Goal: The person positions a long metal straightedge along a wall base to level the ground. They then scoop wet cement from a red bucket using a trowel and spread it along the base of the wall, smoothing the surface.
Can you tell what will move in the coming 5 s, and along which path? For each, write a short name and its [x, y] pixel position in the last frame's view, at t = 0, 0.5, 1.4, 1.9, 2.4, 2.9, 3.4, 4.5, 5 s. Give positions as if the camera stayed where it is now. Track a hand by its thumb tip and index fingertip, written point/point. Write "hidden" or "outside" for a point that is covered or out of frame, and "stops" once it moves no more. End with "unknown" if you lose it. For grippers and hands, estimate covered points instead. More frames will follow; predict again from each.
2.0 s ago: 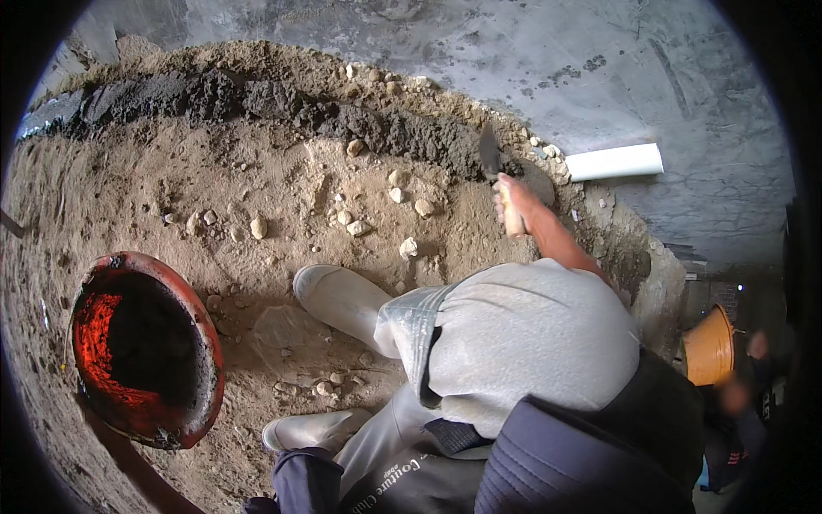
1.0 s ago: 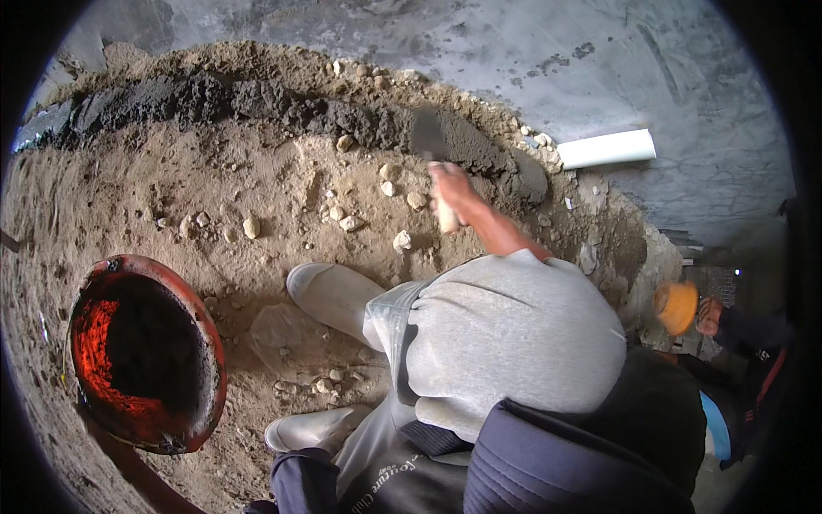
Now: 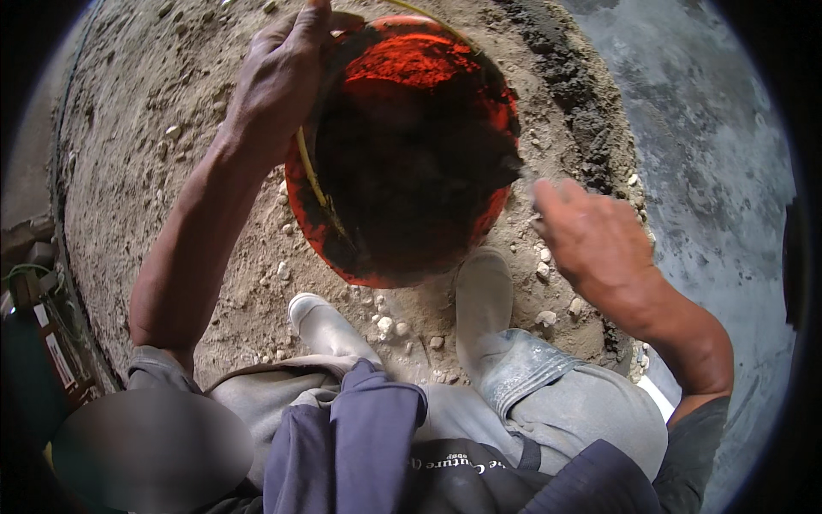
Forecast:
red bucket: [402, 152] [398, 152] [354, 140] [346, 138] [333, 137] [346, 132] [366, 142] [409, 165] [416, 159]
trowel with wooden handle: [511, 167] [554, 150] [542, 233] [642, 308] [613, 310] [612, 285] [625, 270] [439, 249] [455, 212]
left hand: [320, 2]/[359, 25] [322, 3]/[364, 23] [227, 48]/[260, 48] [223, 39]/[248, 51] [215, 40]/[234, 44] [221, 40]/[243, 46] [248, 35]/[277, 47] [306, 16]/[349, 45] [312, 11]/[357, 38]
right hand: [552, 221]/[554, 206] [582, 204]/[589, 190] [553, 280]/[556, 274] [627, 319]/[637, 326] [610, 318]/[602, 325] [608, 296]/[600, 304] [619, 309]/[627, 297] [456, 248]/[458, 281] [493, 233]/[495, 221]

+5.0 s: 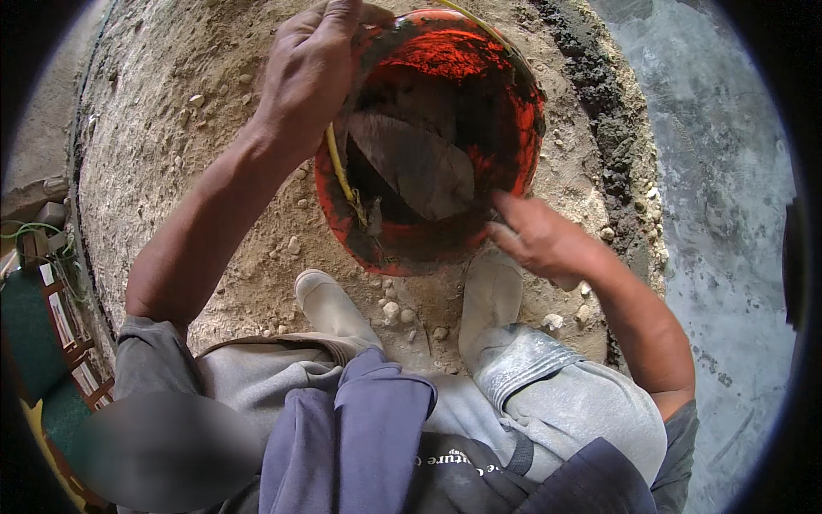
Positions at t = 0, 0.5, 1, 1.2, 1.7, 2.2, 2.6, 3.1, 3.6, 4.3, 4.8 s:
red bucket: [429, 141] [428, 145] [388, 132] [365, 125] [350, 124] [355, 126] [370, 130] [461, 162] [443, 149] [424, 136] [374, 127]
trowel with wooden handle: [465, 200] [496, 199] [523, 218] [614, 246] [642, 253] [618, 266] [556, 171] [509, 185] [562, 157] [470, 211] [662, 192]
left hand: outside/[377, 21] outside/[380, 24] [271, 12]/[308, 25] [241, 22]/[279, 30] [230, 25]/[255, 30] [235, 23]/[261, 30] [254, 24]/[286, 32] [435, 23]/[445, 60] [431, 2]/[433, 41] outside/[364, 11] [252, 13]/[291, 23]
right hand: [502, 224]/[505, 213] [532, 218]/[525, 204] [545, 261]/[551, 255] [617, 281]/[617, 283] [630, 269]/[630, 275] [617, 271]/[605, 273] [579, 222]/[588, 213] [534, 220]/[536, 205] [582, 204]/[595, 199] [497, 237]/[509, 246] [656, 213]/[652, 219]

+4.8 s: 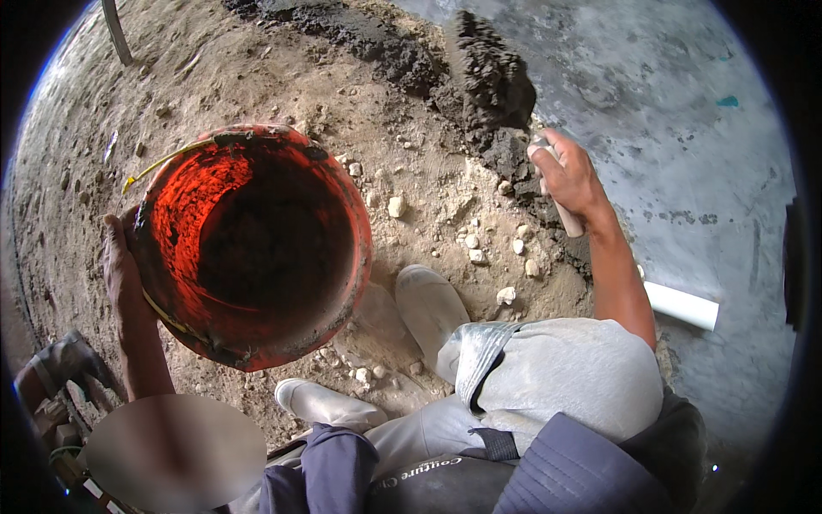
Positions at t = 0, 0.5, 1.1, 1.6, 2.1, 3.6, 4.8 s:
red bucket: [249, 247] [252, 249] [250, 247] [249, 246] [282, 243] [274, 246] [261, 251]
trowel with wooden handle: [524, 123] [505, 105] [494, 165] [489, 145] [418, 184] [347, 298] [433, 51]
left hand: [111, 219]/[143, 204] [109, 219]/[137, 211] [111, 217]/[140, 206] [115, 216]/[141, 206] [163, 167]/[191, 163] [140, 190]/[176, 186] [115, 247]/[145, 239]
right hand: [529, 148]/[533, 154] [508, 108]/[504, 121] [501, 171]/[491, 182] [488, 151]/[481, 164] [462, 218]/[453, 181] [367, 319]/[358, 296] [431, 72]/[439, 76]

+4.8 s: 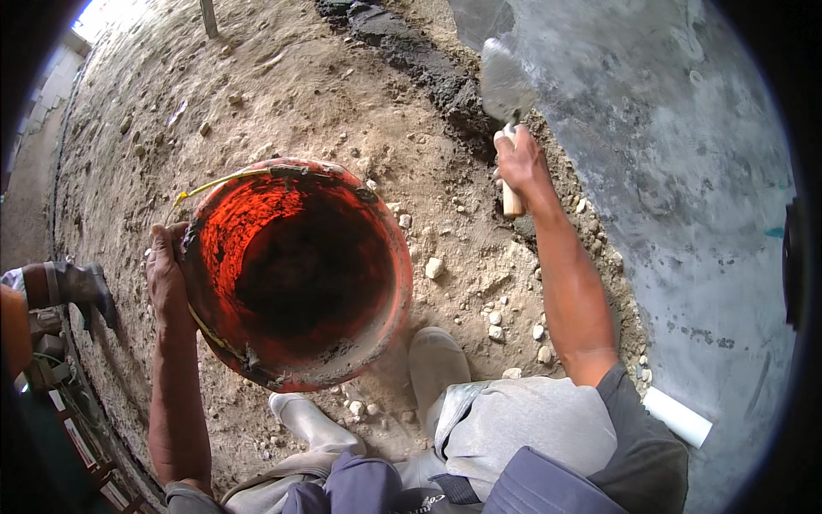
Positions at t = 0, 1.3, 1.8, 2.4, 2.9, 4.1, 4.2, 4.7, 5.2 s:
red bucket: [295, 274] [308, 270] [304, 271] [329, 292] [344, 304] [301, 295] [304, 289] [228, 246] [209, 258]
trowel with wooden handle: [509, 120] [480, 109] [528, 211] [394, 280] [375, 337] [351, 339] [358, 337] [435, 156] [442, 56]
left hand: [156, 226]/[187, 226] [159, 225]/[192, 223] [168, 215]/[203, 213] [203, 209]/[249, 200] [231, 214]/[275, 210] [198, 212]/[237, 208] [196, 212]/[234, 212] [104, 252]/[129, 229] [103, 280]/[122, 254]
right hand: [502, 141]/[508, 146] [465, 108]/[460, 119] [521, 237]/[524, 240] [431, 321]/[426, 300] [408, 364]/[407, 354] [372, 355]/[386, 347] [375, 354]/[390, 343] [461, 175]/[480, 194] [428, 64]/[442, 68]

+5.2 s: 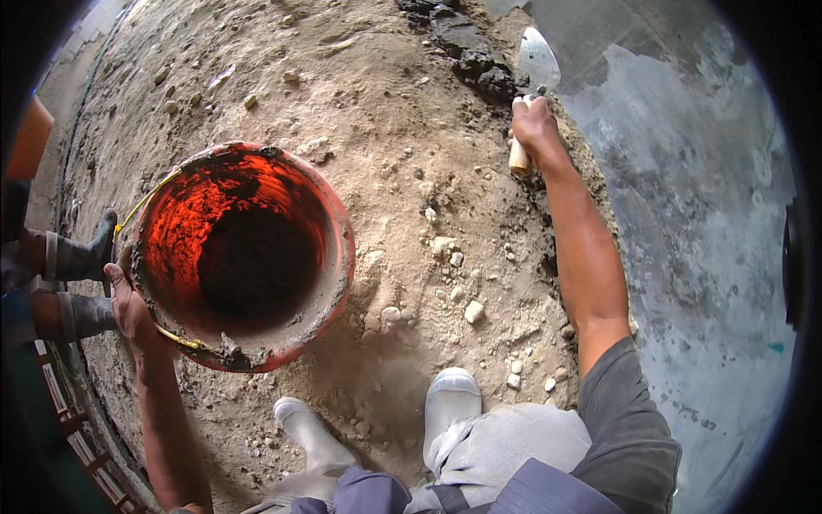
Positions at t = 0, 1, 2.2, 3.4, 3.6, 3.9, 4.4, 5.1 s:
red bucket: [239, 257] [248, 253] [282, 257] [265, 212] [283, 197] [284, 199] [282, 204] [298, 188]
trowel with wooden handle: [532, 93] [486, 67] [333, 278] [315, 264] [338, 192] [480, 61] [503, 46] [482, 68]
left hand: [111, 263]/[136, 234] [117, 253]/[142, 230] [209, 158]/[243, 156] [162, 154]/[200, 148] [171, 151]/[193, 154] [154, 154]/[188, 156] [148, 161]/[180, 166] [163, 136]/[198, 142]
right hand: [516, 98]/[526, 104] [488, 64]/[480, 72] [338, 311]/[349, 294] [333, 266]/[366, 289] [372, 204]/[402, 230] [494, 64]/[501, 93] [497, 55]/[501, 64] [477, 62]/[475, 76]

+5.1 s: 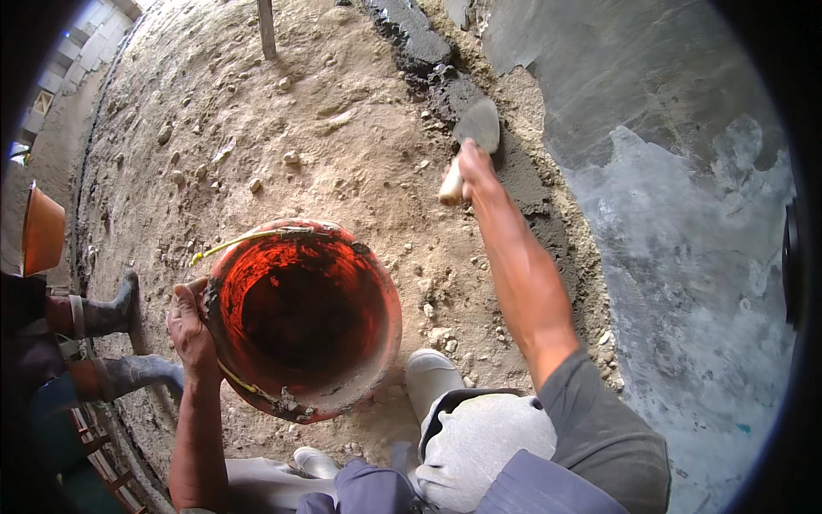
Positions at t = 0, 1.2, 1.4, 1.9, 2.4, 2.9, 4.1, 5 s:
red bucket: [303, 320] [294, 321] [292, 322] [292, 321] [284, 327] [320, 339] [436, 480] [437, 493]
trowel with wooden handle: [470, 148] [390, 300] [472, 148] [450, 97] [431, 123] [514, 248] [446, 445] [416, 478]
left hand: [177, 286]/[208, 280] [176, 279]/[197, 277] [168, 285]/[195, 282] [168, 287]/[195, 287] [170, 279]/[195, 280] [217, 277]/[243, 282] [393, 452]/[416, 441] [430, 461]/[440, 458]
right hand: [464, 145]/[463, 155] [429, 318]/[442, 319] [479, 180]/[493, 190] [449, 88]/[445, 97] [430, 120]/[425, 128] [503, 250]/[513, 254] [454, 468]/[458, 458] [436, 493]/[441, 482]

